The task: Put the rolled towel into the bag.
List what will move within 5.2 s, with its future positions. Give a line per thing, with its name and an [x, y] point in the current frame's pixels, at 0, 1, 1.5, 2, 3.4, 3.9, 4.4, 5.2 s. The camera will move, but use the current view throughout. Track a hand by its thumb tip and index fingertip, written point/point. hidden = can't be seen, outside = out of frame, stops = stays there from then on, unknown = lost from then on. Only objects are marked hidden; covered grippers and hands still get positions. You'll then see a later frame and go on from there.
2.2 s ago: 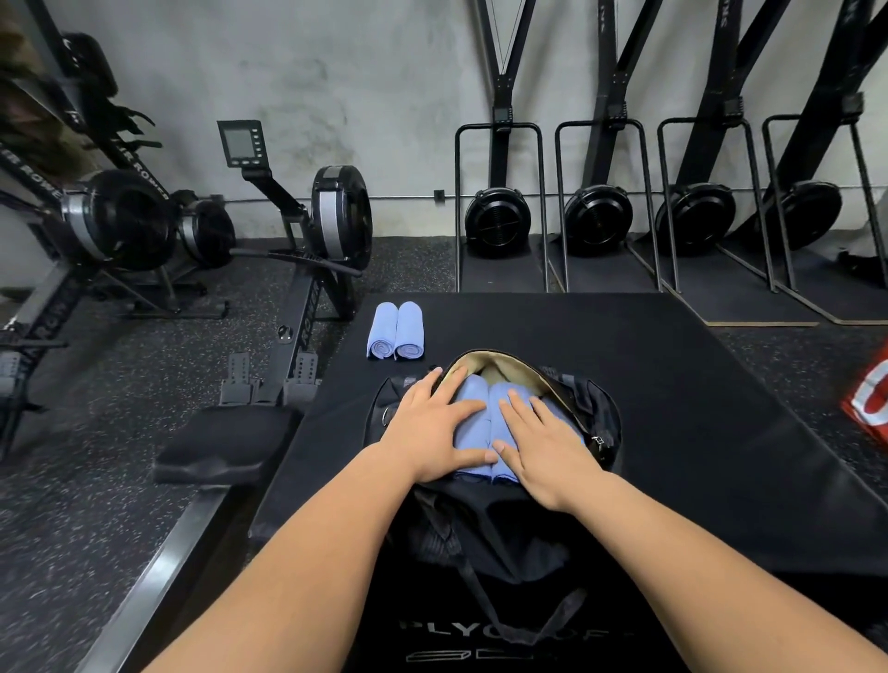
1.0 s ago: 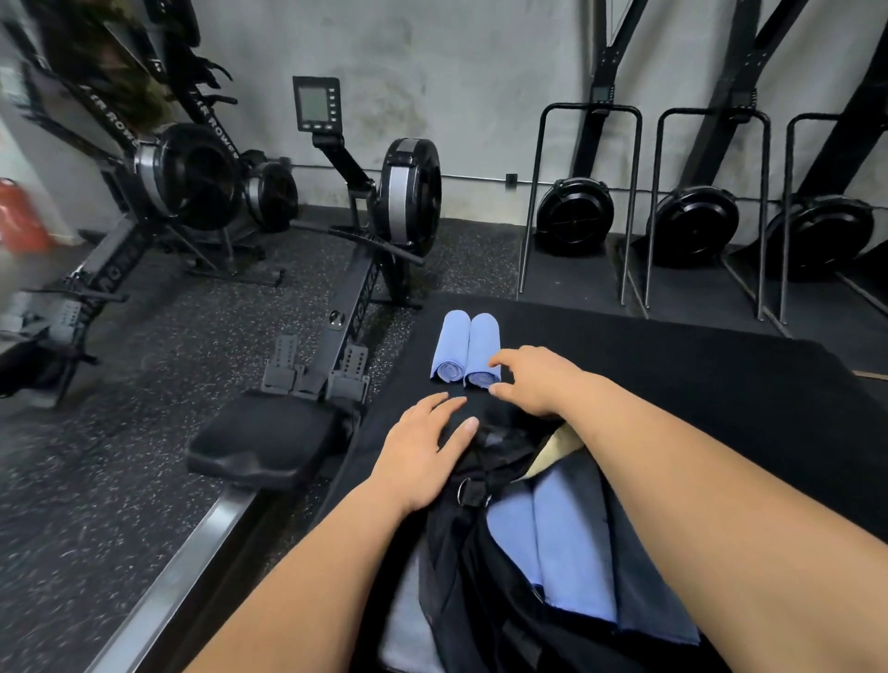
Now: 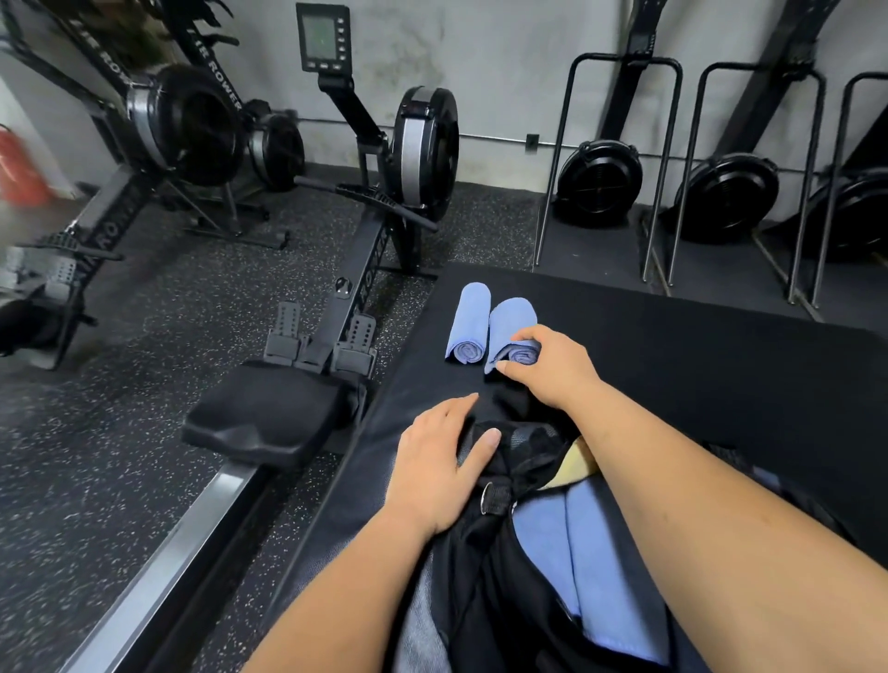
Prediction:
rolled blue towel: [512, 330] [582, 336] [727, 441] [833, 551] [732, 513] [727, 531] [744, 557] [727, 511]
left hand: [492, 431]/[476, 396] [600, 363]/[589, 360] [771, 538]/[794, 474] [691, 563]/[733, 508] [741, 588]/[750, 509] [736, 578]/[782, 520] outside/[765, 536] [748, 626]/[739, 549]
right hand: [498, 364]/[515, 342] [661, 385]/[667, 422] [793, 502]/[851, 513] outside [857, 629]/[854, 608] [770, 595]/[775, 517] [831, 669]/[797, 555] [763, 653]/[738, 560]

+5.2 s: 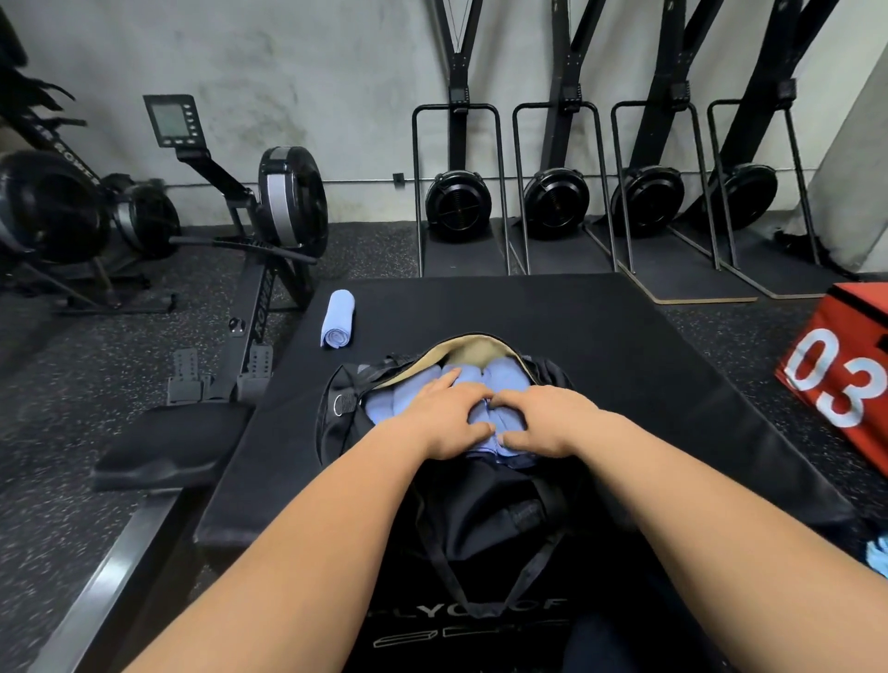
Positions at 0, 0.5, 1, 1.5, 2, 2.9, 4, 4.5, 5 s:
rolled blue towel: [508, 389] [515, 406] [510, 395] [499, 408] stops
rolled blue towel: [337, 319] [337, 319] [337, 319] [337, 319] [337, 319] [328, 311] [322, 311] [324, 309] [409, 340]
left hand: [490, 426]/[492, 394] [503, 423]/[505, 381] [519, 435]/[515, 396] [459, 391]/[456, 358] [350, 366]/[339, 340] [317, 380]/[293, 364] [292, 344]/[286, 343] [299, 296]/[297, 302] [402, 335]/[364, 287]
right hand: [498, 436]/[491, 399] [528, 467]/[514, 403] [532, 439]/[527, 410] [475, 376]/[475, 361] [377, 333]/[377, 329] [322, 344]/[325, 314] [316, 311]/[321, 303] [331, 306]/[330, 297] [405, 329]/[412, 326]

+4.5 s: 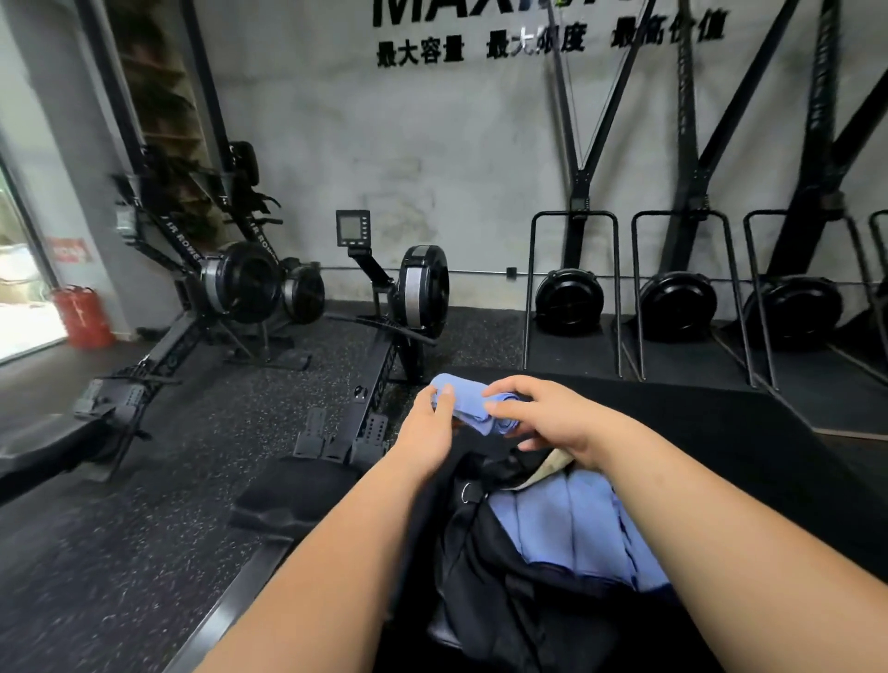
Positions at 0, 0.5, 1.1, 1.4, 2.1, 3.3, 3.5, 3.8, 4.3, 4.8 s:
rolled blue towel: [472, 402] [555, 449] [618, 499] [619, 521] [509, 474] [523, 499] [526, 466] [526, 466] [526, 466] [533, 491]
black duffel bag: [555, 576] [555, 576] [565, 592] [561, 574] [573, 567] [575, 582] [567, 580] [582, 587] [594, 569] [583, 568]
left hand: [452, 387]/[442, 390] [547, 441]/[512, 389] [514, 502]/[522, 493] [493, 494]/[497, 443] [480, 496]/[497, 437] [508, 484]/[529, 446] [565, 533]/[569, 517] [568, 562]/[541, 532] [559, 532]/[529, 508] [520, 511]/[539, 435]
right hand: [485, 404]/[483, 395] [555, 437]/[561, 435] [621, 488]/[600, 468] [616, 509]/[596, 493] [504, 504]/[519, 472] [541, 518]/[534, 491] [608, 550]/[615, 542] [647, 578]/[642, 560] [680, 529]/[686, 541] [540, 523]/[533, 472]

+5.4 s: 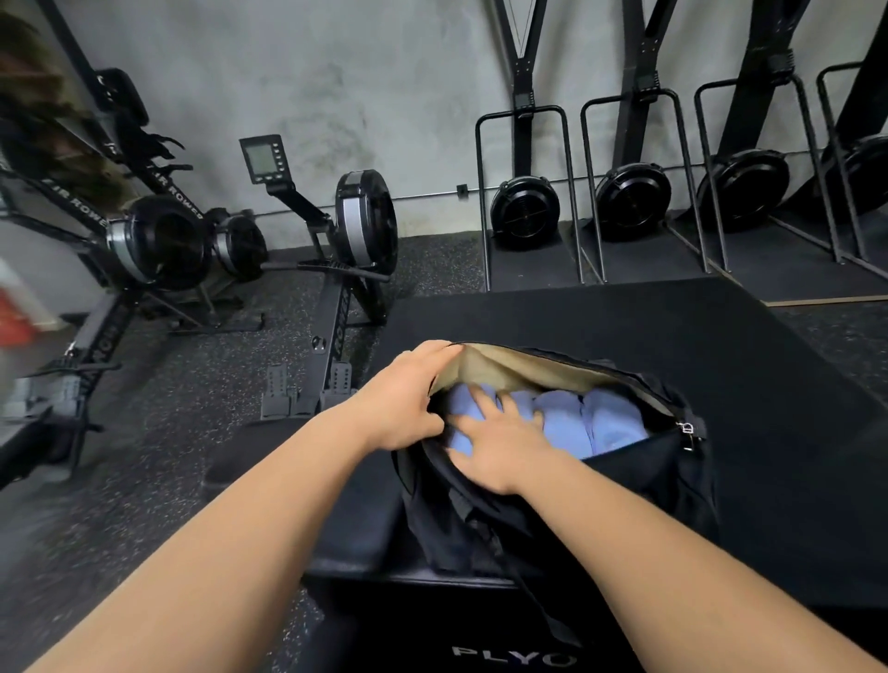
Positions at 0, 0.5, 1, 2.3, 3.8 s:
rolled blue towel: [465, 412] [466, 411] [493, 443] stops
black duffel bag: [548, 479] [546, 477] [564, 487] [552, 512] [561, 501]
left hand: [429, 423]/[458, 350] [435, 412]/[461, 345] [516, 379]/[540, 332] [480, 522]/[460, 483] [640, 517]/[664, 489]
right hand: [445, 449]/[447, 416] [452, 441]/[448, 406] [502, 442]/[518, 396] [506, 489]/[504, 472] [712, 531]/[712, 517]

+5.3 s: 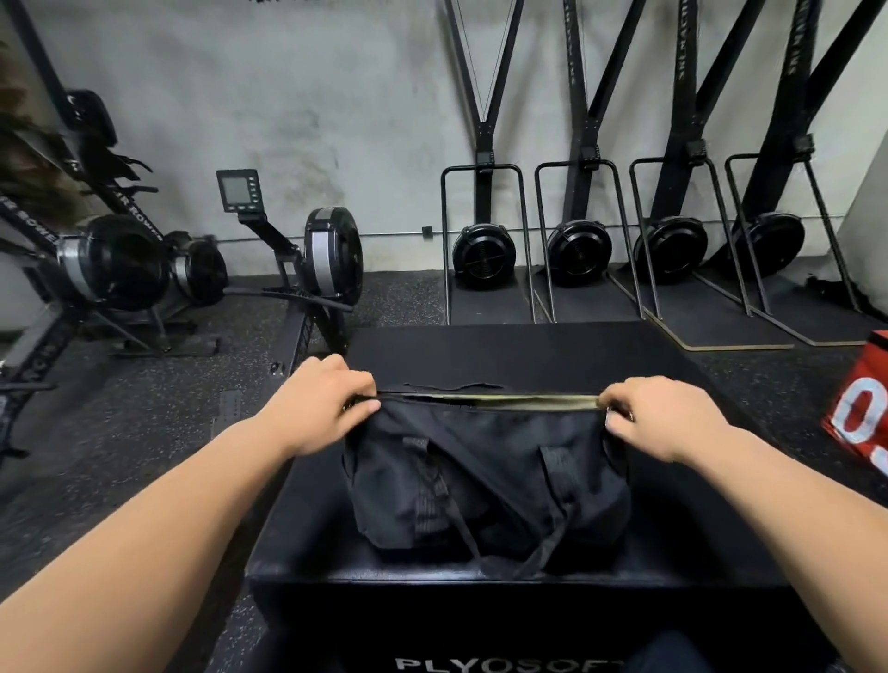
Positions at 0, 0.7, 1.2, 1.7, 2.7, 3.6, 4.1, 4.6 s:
left hand: [377, 403]/[366, 402] [415, 396]/[407, 378] [608, 412]/[606, 376] [633, 406]/[622, 394] [620, 388]/[618, 387] [546, 375]/[544, 384] [463, 374]/[462, 381] [398, 374]/[398, 384]
right hand: [609, 414]/[601, 406] [631, 415]/[616, 402] [633, 420]/[628, 401] [638, 406]/[634, 402] [644, 383]/[634, 373] [565, 404]/[563, 376] [555, 406]/[556, 393] [496, 390]/[498, 387]

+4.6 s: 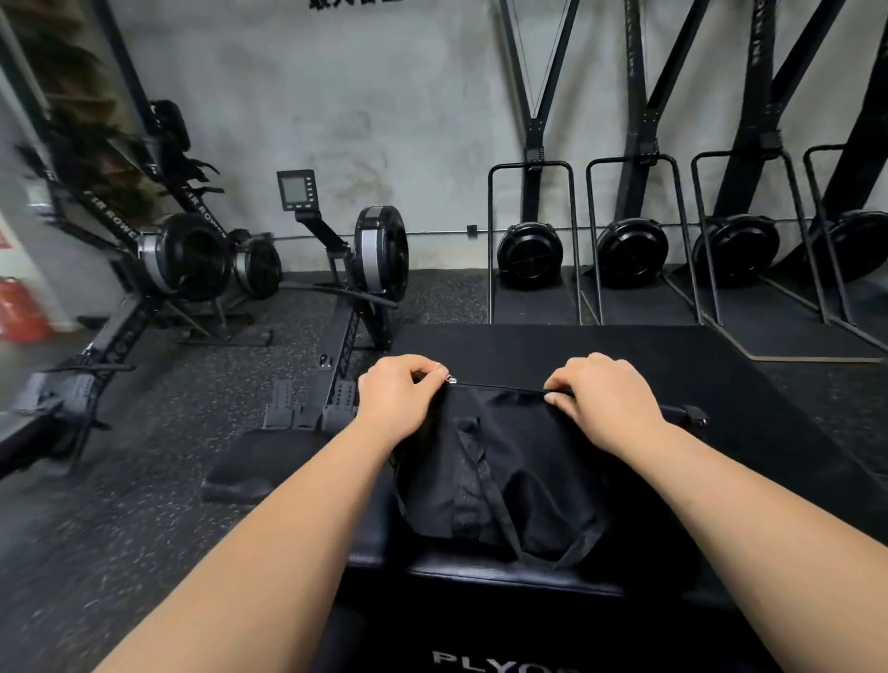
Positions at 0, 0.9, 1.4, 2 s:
black duffel bag: [527, 469] [519, 466] [583, 399] [626, 380]
left hand: [446, 370]/[446, 380] [432, 387]/[435, 382] [494, 303]/[500, 302] [555, 360]/[568, 344]
right hand: [546, 391]/[547, 388] [593, 407]/[593, 402] [658, 336]/[659, 333] [700, 373]/[699, 361]

